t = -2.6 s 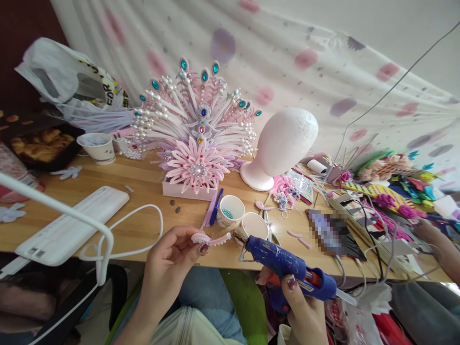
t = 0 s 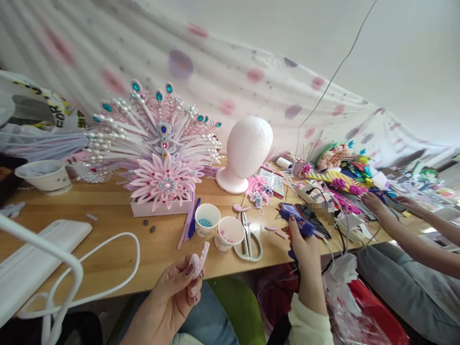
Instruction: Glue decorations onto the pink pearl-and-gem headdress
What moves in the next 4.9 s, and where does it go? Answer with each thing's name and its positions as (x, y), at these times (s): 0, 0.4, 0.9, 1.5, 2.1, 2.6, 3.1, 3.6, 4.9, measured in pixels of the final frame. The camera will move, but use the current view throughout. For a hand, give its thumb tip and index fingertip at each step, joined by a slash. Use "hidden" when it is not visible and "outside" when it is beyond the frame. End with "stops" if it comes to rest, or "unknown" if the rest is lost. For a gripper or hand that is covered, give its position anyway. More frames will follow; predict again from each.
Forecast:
blue hot glue gun: (296, 220) (288, 216) (288, 222) stops
pink pearl-studded stem ornament: (198, 263) (198, 248) (100, 206) (111, 200) (113, 197) hidden hidden hidden (136, 193)
left hand: (198, 268)/(198, 265) (199, 251)/(196, 247) (100, 208)/(98, 207) (105, 207)/(113, 198) (106, 201)/(117, 193) (118, 200)/(129, 193) (124, 196)/(136, 187) (127, 195)/(139, 185) (144, 192)/(137, 197)
right hand: (290, 218)/(284, 231) (286, 222)/(290, 229) (247, 194)/(240, 180) (150, 165)/(131, 156) (138, 186)/(132, 189) (144, 189)/(142, 195) (154, 184)/(153, 196) (154, 189)/(155, 198) unknown

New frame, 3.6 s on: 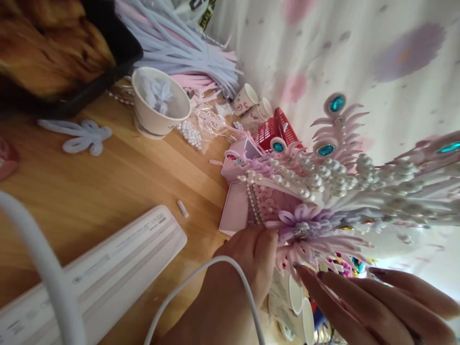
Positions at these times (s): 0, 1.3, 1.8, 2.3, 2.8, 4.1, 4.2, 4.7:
left hand: (265, 247)/(280, 237) (283, 254)/(260, 242) (285, 263)/(263, 238) (284, 273)/(255, 239) (284, 265)/(259, 233) (269, 238)/(272, 237) (266, 237)/(271, 236) (262, 234)/(272, 240)

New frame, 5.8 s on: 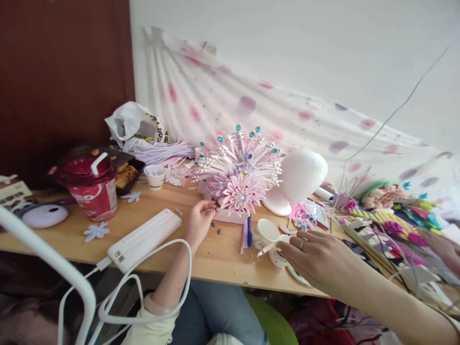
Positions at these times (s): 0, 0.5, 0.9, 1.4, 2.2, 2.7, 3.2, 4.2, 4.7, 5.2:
blue hot glue gun: (342, 256) (342, 256) (342, 256) (342, 256) (342, 256) (342, 256) (342, 256) (377, 276) (363, 281) (365, 283)
pink pearl-studded stem ornament: (286, 230) (286, 230) (286, 230) (273, 235) (251, 244) (255, 249) (256, 260) (258, 272) (263, 277) (264, 277)
left hand: (216, 210)/(215, 204) (221, 207)/(221, 202) (220, 219)/(210, 217) (230, 235)/(226, 256) (287, 246)/(271, 237) (293, 253)/(275, 240) (305, 268)/(285, 252) (295, 260)/(283, 250) (303, 266)/(291, 256) (304, 268)/(292, 258)
right hand: (289, 247)/(286, 255) (324, 271)/(311, 277) (318, 237)/(311, 241) (289, 227)/(283, 228) (366, 258)/(358, 259) (300, 276)/(293, 270) (342, 270)/(334, 273) (374, 276)/(347, 277) (362, 287)/(337, 272) (361, 291)/(342, 268)

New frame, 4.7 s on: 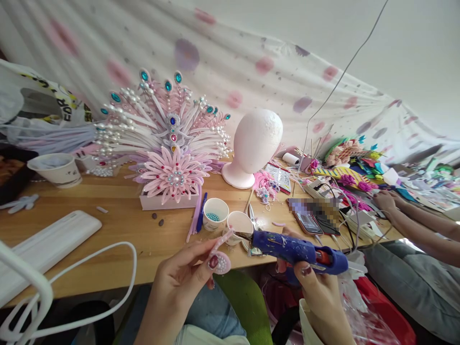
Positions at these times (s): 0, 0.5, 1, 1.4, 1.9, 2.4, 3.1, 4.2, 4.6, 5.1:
blue hot glue gun: (296, 251) (300, 252) (292, 254) (296, 253) (295, 255) (296, 268) (299, 297) (310, 302) (309, 299) (314, 306)
pink pearl-studded stem ornament: (220, 255) (221, 255) (221, 258) (215, 253) (216, 250) (220, 259) (220, 268) (217, 273) stops
left hand: (222, 255)/(220, 240) (224, 257)/(221, 242) (225, 259)/(222, 244) (215, 254)/(215, 241) (212, 258)/(213, 242) (218, 264)/(216, 250) (217, 271)/(222, 261) (217, 279)/(228, 273) (218, 279)/(228, 273) (221, 283)/(225, 275)
right hand: (293, 260)/(276, 244) (294, 262)/(283, 237) (293, 266)/(270, 268) (298, 264)/(271, 245) (291, 269)/(272, 268) (285, 286)/(274, 267) (285, 317)/(273, 274) (301, 323)/(281, 277) (297, 319)/(283, 279) (309, 341)/(284, 283)

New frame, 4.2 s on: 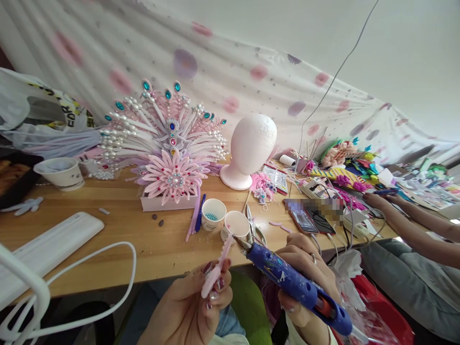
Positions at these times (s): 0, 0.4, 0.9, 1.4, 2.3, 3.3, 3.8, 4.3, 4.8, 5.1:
blue hot glue gun: (295, 286) (295, 284) (297, 288) (297, 280) (285, 292) (298, 216) (292, 210) (294, 214) stops
pink pearl-studded stem ornament: (216, 270) (216, 270) (215, 273) (213, 273) (216, 271) (221, 262) (230, 248) (238, 237) (244, 193) (220, 193)
left hand: (213, 270)/(224, 265) (214, 270)/(224, 265) (217, 273)/(221, 267) (216, 275)/(219, 269) (221, 275)/(218, 268) (220, 264)/(227, 254) (231, 248)/(228, 240) (243, 234)/(234, 236) (209, 233)/(203, 229) (196, 223)/(188, 231)
right hand: (287, 304)/(273, 268) (284, 302)/(275, 270) (293, 318)/(275, 273) (293, 303)/(275, 269) (275, 312)/(267, 269) (288, 211)/(288, 223) (283, 209)/(285, 218) (243, 246)/(244, 246) (251, 194)/(245, 191) (223, 194)/(223, 192)

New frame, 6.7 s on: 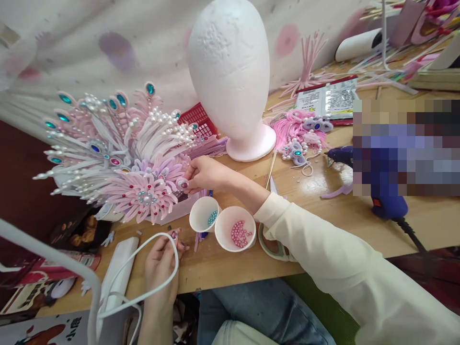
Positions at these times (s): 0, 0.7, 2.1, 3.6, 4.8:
left hand: (182, 234)/(176, 235) (182, 225)/(178, 219) (169, 235)/(174, 228) (139, 218)/(144, 215) (154, 222)/(151, 212)
right hand: (187, 188)/(186, 182) (184, 193)/(181, 186) (193, 189)/(194, 175) (176, 210)/(182, 198) (173, 208)/(185, 195)

